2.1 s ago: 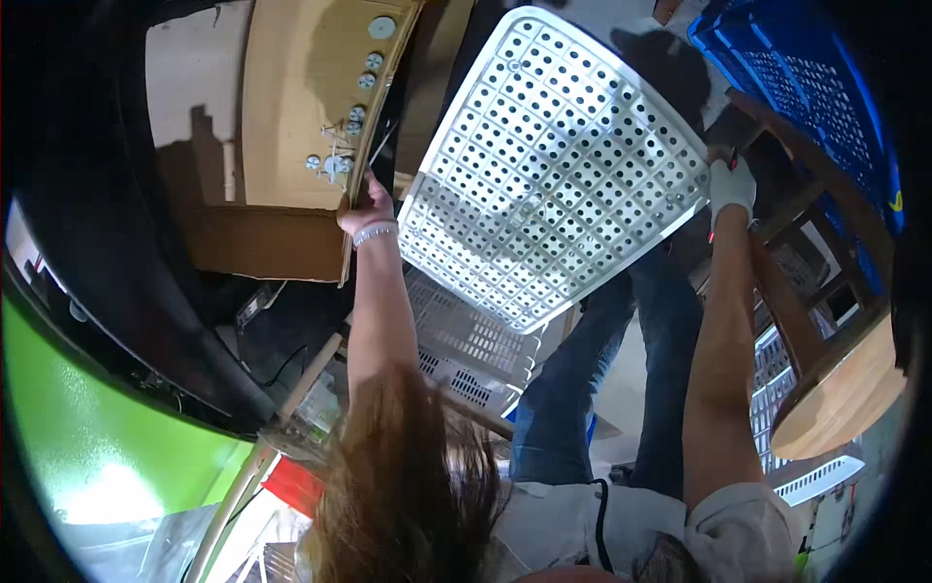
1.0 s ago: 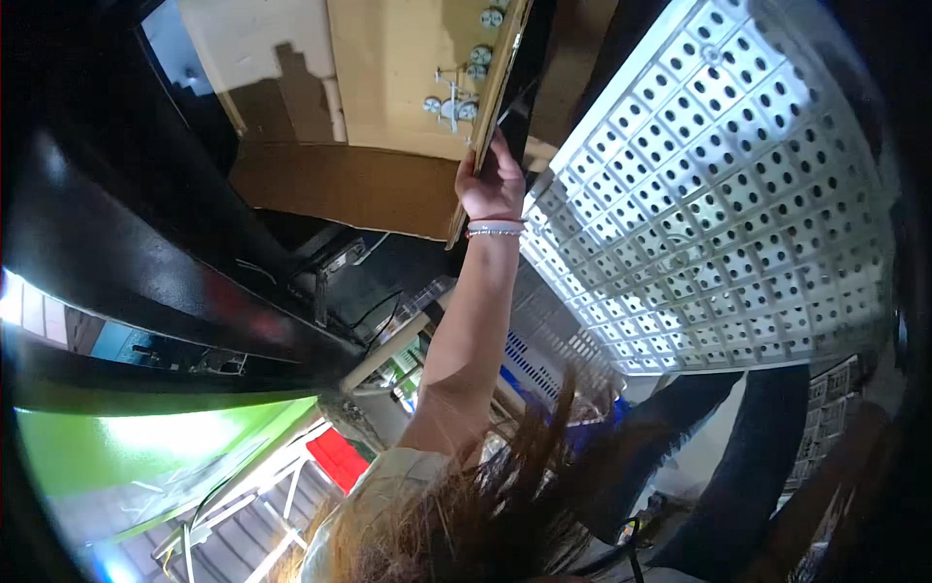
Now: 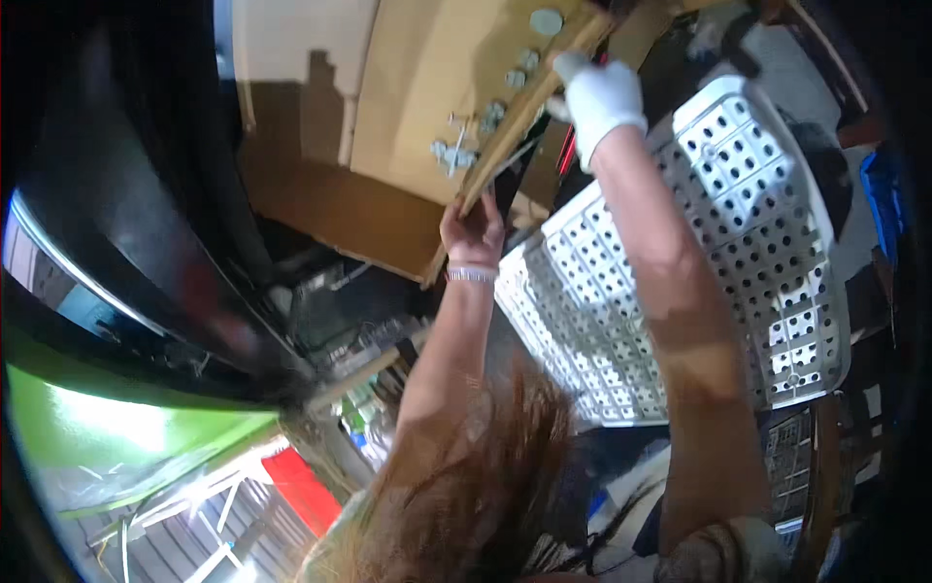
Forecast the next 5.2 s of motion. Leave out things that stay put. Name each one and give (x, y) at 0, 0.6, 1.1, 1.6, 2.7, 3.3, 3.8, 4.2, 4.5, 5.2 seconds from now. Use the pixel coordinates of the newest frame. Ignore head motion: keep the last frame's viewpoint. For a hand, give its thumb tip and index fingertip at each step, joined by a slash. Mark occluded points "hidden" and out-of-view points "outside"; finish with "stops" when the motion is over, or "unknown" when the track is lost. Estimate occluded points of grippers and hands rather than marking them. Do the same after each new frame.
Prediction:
open cardboard box: (390, 95) (375, 124) (379, 127) (391, 102) (399, 95) (398, 102) (392, 135) (412, 105) (418, 95) (411, 104)
red-handled pliers: (572, 138) (579, 143) (568, 141) (582, 132) (633, 101) (606, 127) (662, 150) (653, 177) (644, 72) (634, 144)
left hand: (462, 199)/(470, 173) (423, 250)/(442, 239) (385, 234)/(379, 232) (381, 229)/(379, 235) (387, 252)/(385, 247) (373, 241)/(383, 231) (409, 249)/(408, 243) (414, 252)/(413, 249) (410, 250)/(410, 247) (392, 240)/(388, 241)
right hand: (548, 49)/(563, 61) (553, 43)/(565, 55) (564, 45)/(570, 62) (544, 58)/(571, 66) (609, 44)/(617, 32) (586, 21)/(603, 8) (650, 36)/(649, 21) (658, 64)/(657, 37) (634, 61)/(648, 49) (602, 32)/(608, 30)

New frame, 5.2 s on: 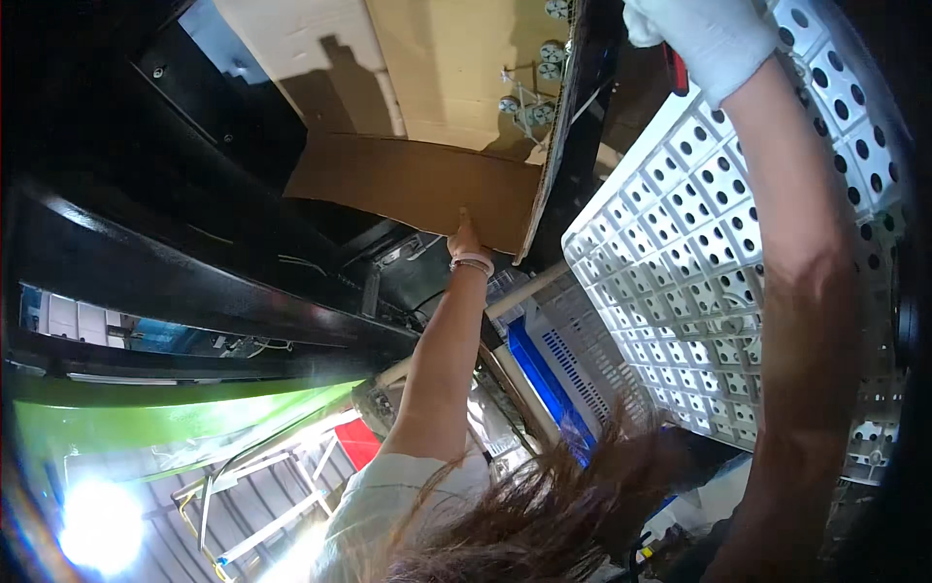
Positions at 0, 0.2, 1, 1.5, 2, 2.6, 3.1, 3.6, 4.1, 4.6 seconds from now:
open cardboard box: (419, 70) (416, 75) (412, 58) (408, 58) (379, 76) (361, 101) (351, 121) (383, 99) stops
white perforated plastic basket: (735, 262) (735, 262) (735, 262) (735, 262) (735, 262) (735, 262) (735, 262) (735, 262) (735, 262) (759, 287)
red-handled pliers: (677, 66) (677, 60) outside outside (619, 75) (504, 89) (595, 113) (816, 337) (837, 452) hidden
left hand: (463, 207)/(462, 207) (466, 212)/(468, 211) (471, 214)/(470, 211) (452, 211)/(454, 209) (438, 196)/(406, 210) (445, 146)/(421, 150) (425, 150)/(394, 143) (459, 142)/(446, 136) (468, 143)/(460, 142) (460, 159)/(454, 155)
right hand: outside outside outside outside outside outside (549, 13)/(540, 22) (802, 359)/(772, 382) (818, 476)/(781, 509) unknown

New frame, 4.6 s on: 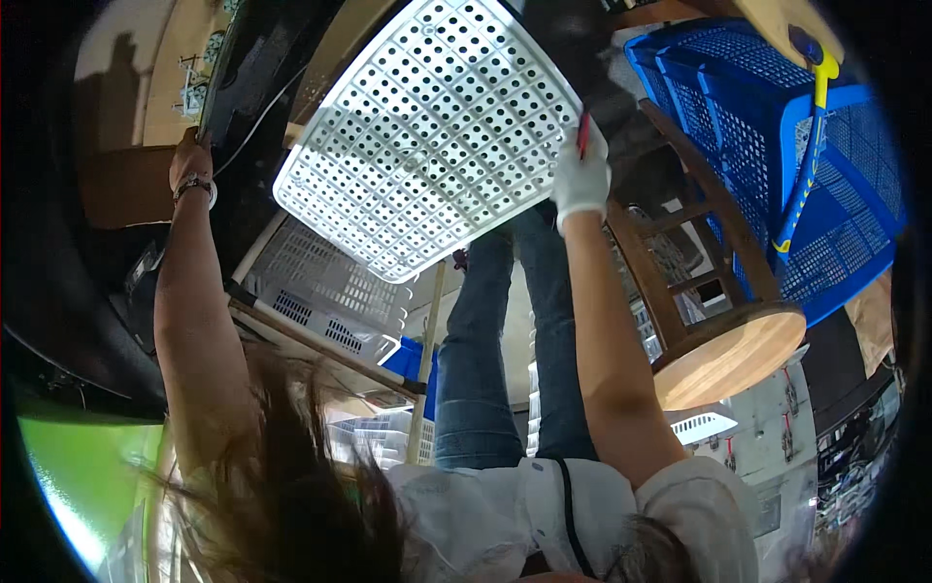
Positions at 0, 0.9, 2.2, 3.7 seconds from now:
open cardboard box: (149, 95) (219, 8) outside hidden
white perforated plastic basket: (434, 138) (462, 125) (444, 156) (661, 574)
left hand: (206, 131)/(197, 133) (281, 34)/(252, 10) (387, 211)/(364, 195) (404, 407)/(395, 408)
right hand: (571, 134)/(583, 127) (577, 133)/(582, 138) (552, 159)/(542, 134) unknown

